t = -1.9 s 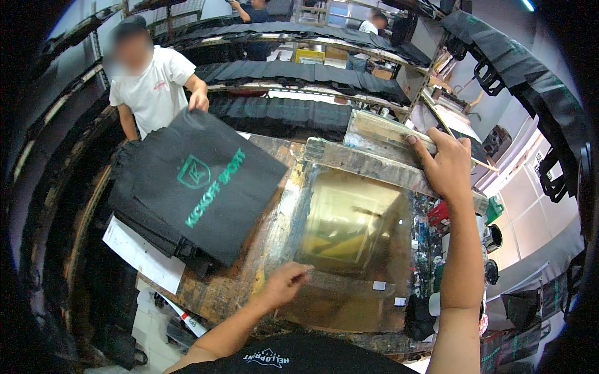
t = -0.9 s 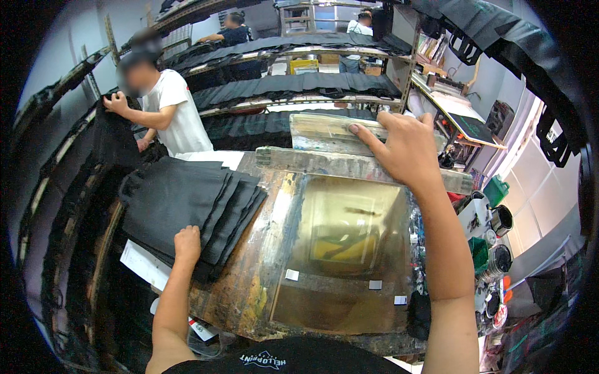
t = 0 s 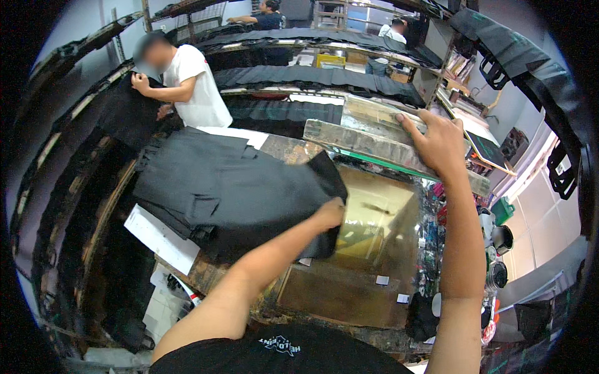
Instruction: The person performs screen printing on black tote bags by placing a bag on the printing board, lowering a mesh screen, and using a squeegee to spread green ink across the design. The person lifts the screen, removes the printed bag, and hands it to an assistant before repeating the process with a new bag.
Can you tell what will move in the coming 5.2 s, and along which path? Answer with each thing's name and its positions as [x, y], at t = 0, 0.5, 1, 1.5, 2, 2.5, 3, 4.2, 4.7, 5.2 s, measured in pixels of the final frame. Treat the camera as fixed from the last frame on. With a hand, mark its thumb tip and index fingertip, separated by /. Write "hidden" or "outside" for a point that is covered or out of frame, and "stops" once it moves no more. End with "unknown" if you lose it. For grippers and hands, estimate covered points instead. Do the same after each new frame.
wooden screen printing frame: [393, 152] [395, 156] [402, 163] [394, 160] [394, 166] [365, 209] [365, 217] stops
wooden squeegee: [388, 120] [395, 122] [394, 129] [387, 141] [395, 135] [362, 237] [352, 260] [366, 171] [363, 181] [350, 246]
black tote bag: [270, 208] [328, 222] [358, 220] [366, 225] [292, 194] stops
left hand: [341, 208]/[336, 209] [347, 254]/[345, 232] [369, 259]/[370, 229] [373, 300]/[375, 264] [362, 260]/[350, 227] [314, 262]/[296, 228] [308, 280]/[287, 240] [341, 212]/[334, 176] [363, 182]/[346, 173] [350, 251]/[330, 240]
right hand: [398, 116]/[419, 123] [394, 114]/[415, 120] [395, 107]/[414, 125] [398, 113]/[423, 134] [394, 130]/[416, 133] [374, 249]/[383, 230] [370, 272]/[373, 250] [375, 178]/[376, 162] [374, 190]/[375, 176] [369, 251]/[366, 242]

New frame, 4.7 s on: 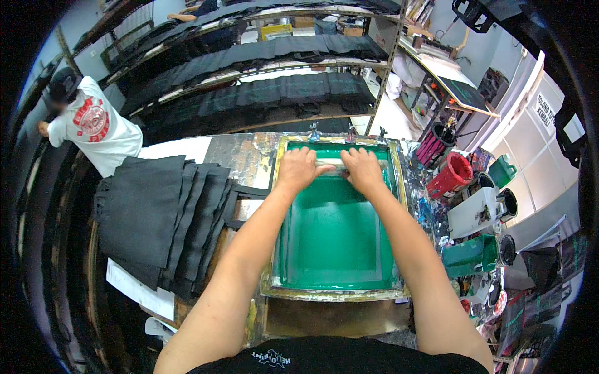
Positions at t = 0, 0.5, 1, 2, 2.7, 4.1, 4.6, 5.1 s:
wooden screen printing frame: [335, 217] [335, 217] [335, 217] [348, 194] [354, 152] [358, 147] [353, 150] [357, 145]
wooden squeegee: [330, 166] [330, 254] [325, 275] [348, 172] [354, 112] [350, 109] [351, 112] [356, 110]
black tote bag: [251, 198] [251, 198] [251, 198] [251, 198] [331, 225] hidden hidden hidden
black tote bag: [140, 210] [140, 210] [140, 210] [140, 210] [140, 210] [148, 205] [138, 205] [167, 209]
left hand: [331, 169]/[308, 162] [330, 261]/[304, 254] [314, 293]/[291, 262] [269, 233]/[223, 202] [238, 212]/[240, 197] [172, 226]/[160, 222] [164, 225]/[161, 223] [218, 213]/[214, 213]
right hand: [347, 173]/[344, 156] [353, 253]/[348, 244] [354, 277]/[344, 265] [340, 185]/[378, 157] [342, 107]/[379, 91] [347, 107]/[383, 87] [341, 107]/[379, 92] [345, 102]/[382, 87]

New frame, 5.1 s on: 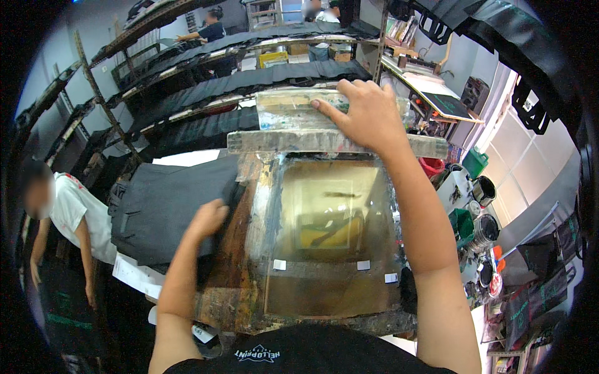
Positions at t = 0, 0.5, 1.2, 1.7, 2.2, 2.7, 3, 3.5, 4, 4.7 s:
wooden screen printing frame: [335, 143] [333, 143] [334, 140] [328, 163] [326, 210] stops
wooden squeegee: [326, 110] [324, 115] [318, 117] [319, 131] [326, 225] [320, 234] [324, 178] [320, 155] [322, 156] [323, 196]
black tote bag: [178, 208] [295, 218] [326, 214] [249, 200] stops
left hand: [225, 208]/[221, 209] [340, 244]/[332, 225] [348, 259]/[350, 242] [278, 202]/[249, 180] [289, 279]/[259, 247] [288, 285]/[258, 251] [289, 287]/[259, 252] [283, 284]/[257, 252] [317, 163]/[300, 152] [317, 202]/[295, 195]
right hand: [316, 104]/[344, 95] [314, 107]/[345, 96] [309, 95]/[344, 84] [314, 124]/[345, 115] [345, 239]/[343, 214] [346, 243]/[337, 224] [342, 188]/[335, 169] [333, 160]/[327, 142] [340, 165]/[338, 153] [346, 201]/[344, 191]

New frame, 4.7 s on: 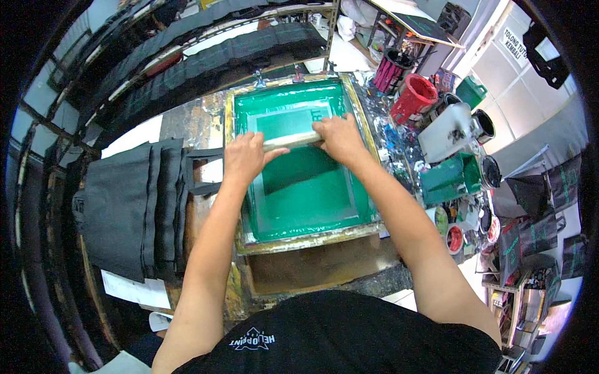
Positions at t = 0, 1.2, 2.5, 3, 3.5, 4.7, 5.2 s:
wooden screen printing frame: [301, 161] [301, 165] [307, 89] [284, 78] [278, 76] [286, 76] [293, 82]
wooden squeegee: [292, 141] [308, 231] [279, 48] [263, 39] [255, 45] [258, 38] [223, 62]
black tote bag: [206, 172] [206, 172] [310, 163] [190, 220] outside stops
black tote bag: [114, 208] [114, 208] [114, 208] [114, 208] [114, 208] [197, 188] [263, 175]
left hand: [285, 151]/[257, 147] [250, 259]/[232, 235] [270, 220]/[240, 204] [124, 240]/[107, 227] [99, 268]/[88, 268] [259, 165]/[253, 167] [311, 217]/[296, 185]
right hand: [322, 143]/[317, 130] [337, 241]/[329, 224] [269, 21]/[338, 41] [281, 25]/[334, 21] [287, 33]/[336, 20] [285, 32]/[327, 17] [262, 16]/[327, 33]

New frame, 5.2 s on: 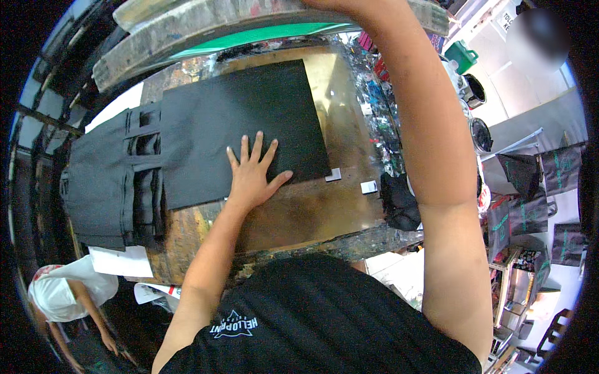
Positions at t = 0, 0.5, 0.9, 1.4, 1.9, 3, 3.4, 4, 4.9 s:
wooden screen printing frame: [262, 26] [268, 28] [262, 26] [273, 103] [280, 116] stops
wooden squeegee: [187, 6] [175, 7] [190, 21] [267, 123] [284, 162] [258, 45] [259, 48] [270, 124] [281, 185]
black tote bag: [241, 131] [281, 121] [280, 119] [179, 130] stops
left hand: [290, 171]/[274, 139] [338, 160]/[319, 125] [329, 153]/[301, 120] [228, 186]/[199, 158] [250, 210]/[204, 180] [236, 182]/[195, 142] [256, 53]/[231, 49] [265, 134]/[237, 131] [232, 215]/[212, 197]
right hand: outside outside outside [306, 130]/[305, 98] [317, 170]/[313, 143] [282, 47]/[275, 29] [284, 51]/[276, 37] [302, 119]/[295, 110] [311, 189]/[301, 172]

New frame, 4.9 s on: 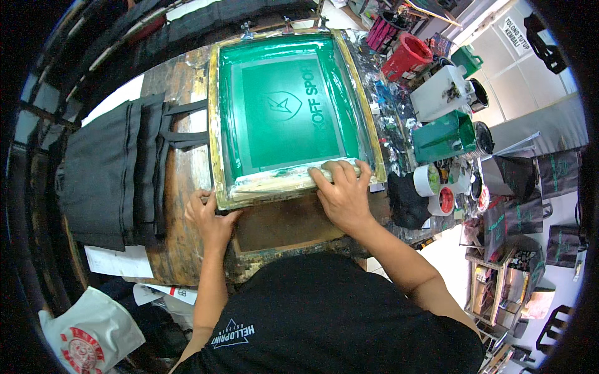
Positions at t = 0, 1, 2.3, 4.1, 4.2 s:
wooden screen printing frame: [290, 114] [292, 16] [285, 16] [289, 10] [292, 9]
wooden squeegee: [292, 181] outside outside outside outside
black tote bag: [187, 124] [294, 112] [81, 362] stops
black tote bag: [96, 176] [96, 176] [96, 176] [261, 111] [266, 107]
left hand: [237, 212]/[216, 193] [233, 173]/[204, 151] [163, 183]/[160, 182] [317, 187]/[301, 146] [323, 184]/[306, 143]
right hand: [322, 186]/[314, 169] outside outside outside outside

